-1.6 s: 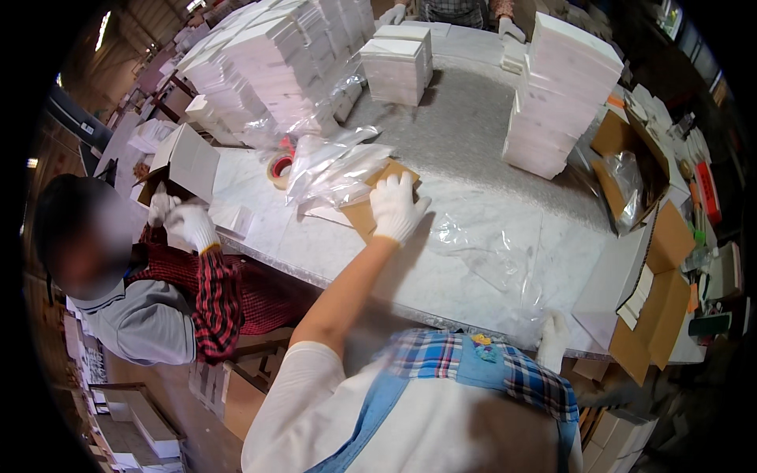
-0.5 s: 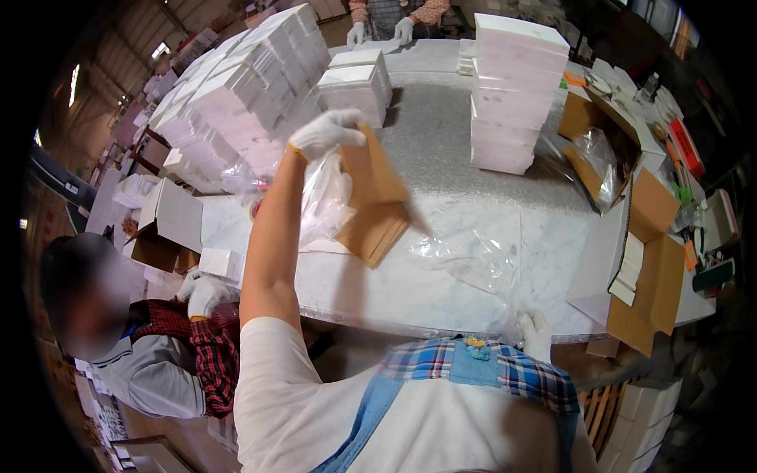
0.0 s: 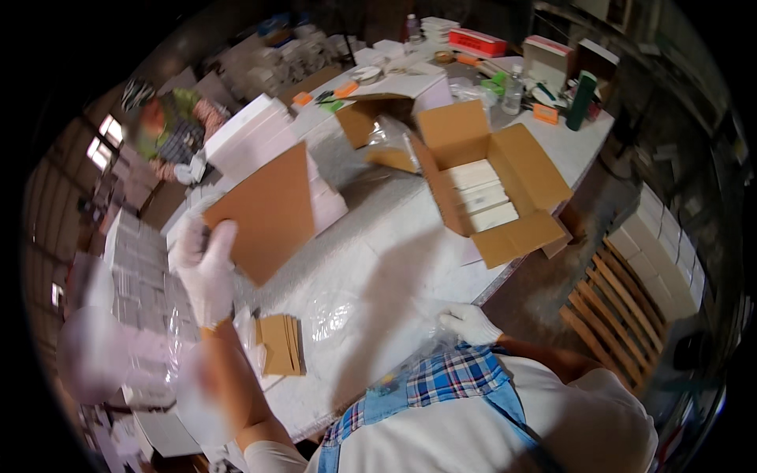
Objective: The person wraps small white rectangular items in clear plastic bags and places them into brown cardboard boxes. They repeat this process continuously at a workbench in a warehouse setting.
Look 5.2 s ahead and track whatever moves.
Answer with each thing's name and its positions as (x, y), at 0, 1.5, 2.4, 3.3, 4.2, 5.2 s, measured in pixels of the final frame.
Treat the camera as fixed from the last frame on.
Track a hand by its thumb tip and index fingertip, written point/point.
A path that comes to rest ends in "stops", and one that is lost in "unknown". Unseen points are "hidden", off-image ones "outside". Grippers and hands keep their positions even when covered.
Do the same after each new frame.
brown and white cardboard sheet: (264, 214) (486, 190) (479, 182) stops
open cardboard box: (486, 193) (477, 190) (484, 193) (481, 176) stops
clear plastic wrapping sheet: (384, 331) (512, 292) (539, 249) (539, 249) (412, 298) (388, 297)
left hand: (227, 224)/(220, 202) (465, 221)/(467, 215) (444, 204)/(427, 185) (411, 229)/(389, 224) (429, 287)/(417, 278) (448, 294)/(425, 280)
right hand: (442, 319)/(440, 316) (526, 278)/(521, 278) (535, 246)/(536, 218) (543, 237)/(553, 205) (491, 338)/(486, 331) (403, 290)/(398, 254)

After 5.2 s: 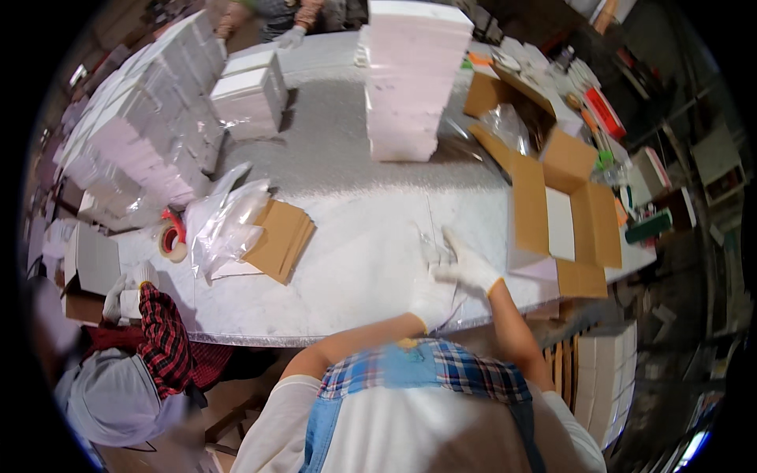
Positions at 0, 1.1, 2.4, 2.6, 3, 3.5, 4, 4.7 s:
clear plastic wrapping sheet: (440, 270) (417, 244) (426, 256) (430, 257) (430, 261) (433, 268) (445, 267) (434, 255)
left hand: (466, 295)/(453, 269) (439, 279)/(426, 249) (437, 272)/(434, 246) (437, 272)/(435, 246) (440, 277)/(435, 247) (444, 280)/(435, 248) (442, 274)/(444, 253) (446, 279)/(443, 252)
right hand: (435, 267)/(448, 231) (431, 189)/(434, 179) (437, 303)/(451, 293) (445, 300)/(449, 298) (439, 305)/(438, 301) (451, 341)/(447, 342) (457, 295)/(464, 289) (443, 265)/(442, 253)

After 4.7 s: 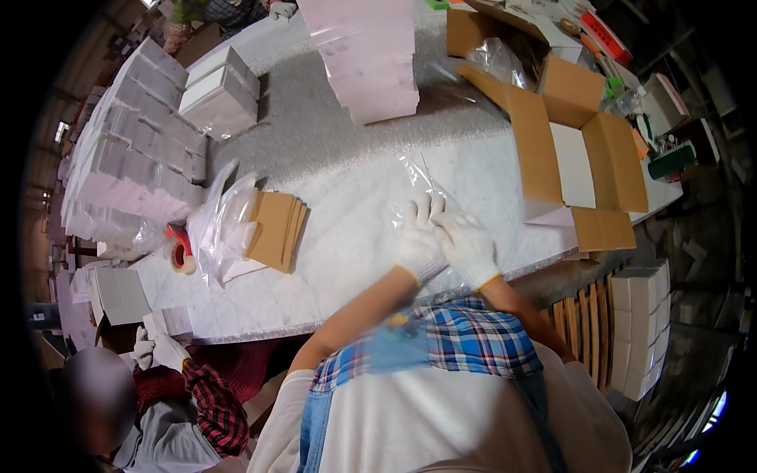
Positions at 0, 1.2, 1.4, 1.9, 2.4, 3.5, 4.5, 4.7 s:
small white rectangular tile: (202, 89) (202, 89) (199, 87) (204, 93) (304, 154) (420, 203) stops
left hand: (456, 239)/(449, 209) (239, 98)/(227, 77) (218, 103)/(210, 72) (211, 113)/(208, 82) (309, 171)/(305, 137) (441, 217)/(427, 181) (384, 175)/(381, 175) (394, 205)/(396, 198)
right hand: (448, 224)/(447, 212) (422, 178)/(419, 162) (423, 178)/(419, 162) (426, 181)/(420, 163) (425, 174)/(419, 160) (423, 168)/(436, 134) (439, 161)/(439, 157) (452, 189)/(451, 186)

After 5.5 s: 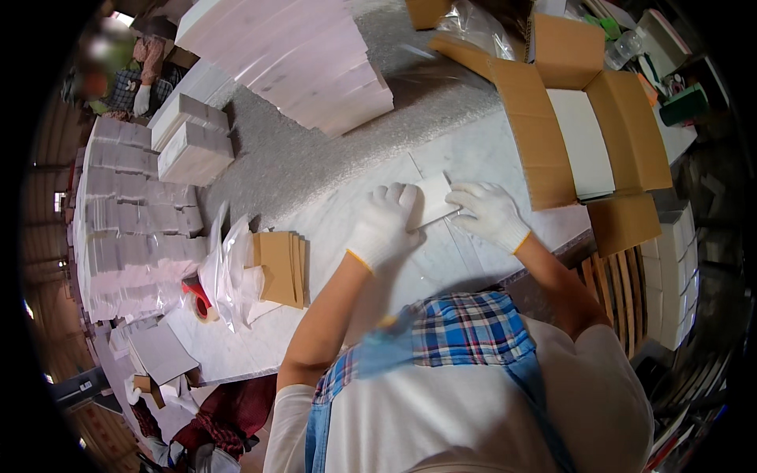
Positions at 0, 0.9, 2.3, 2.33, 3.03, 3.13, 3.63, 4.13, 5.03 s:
small white rectangular tile: (420, 205) (420, 201) (424, 187) (425, 185) (413, 187) stops
small white rectangular tile: (172, 150) (172, 150) (172, 150) (172, 150) (172, 150) (172, 150) (172, 150) (171, 146) (317, 179)
left hand: (416, 230)/(413, 195) (419, 228)/(416, 187) (425, 212)/(417, 179) (425, 213)/(418, 178) (425, 221)/(430, 206) (422, 226)/(424, 213) (238, 183)/(220, 168) (192, 166)/(183, 126) (337, 202)/(315, 166)
right hand: (458, 216)/(453, 203) (461, 207)/(470, 184) (411, 299)/(392, 277) (409, 302)/(391, 281) (426, 202)/(419, 183) (437, 208)/(430, 189) (444, 222)/(434, 198) stops

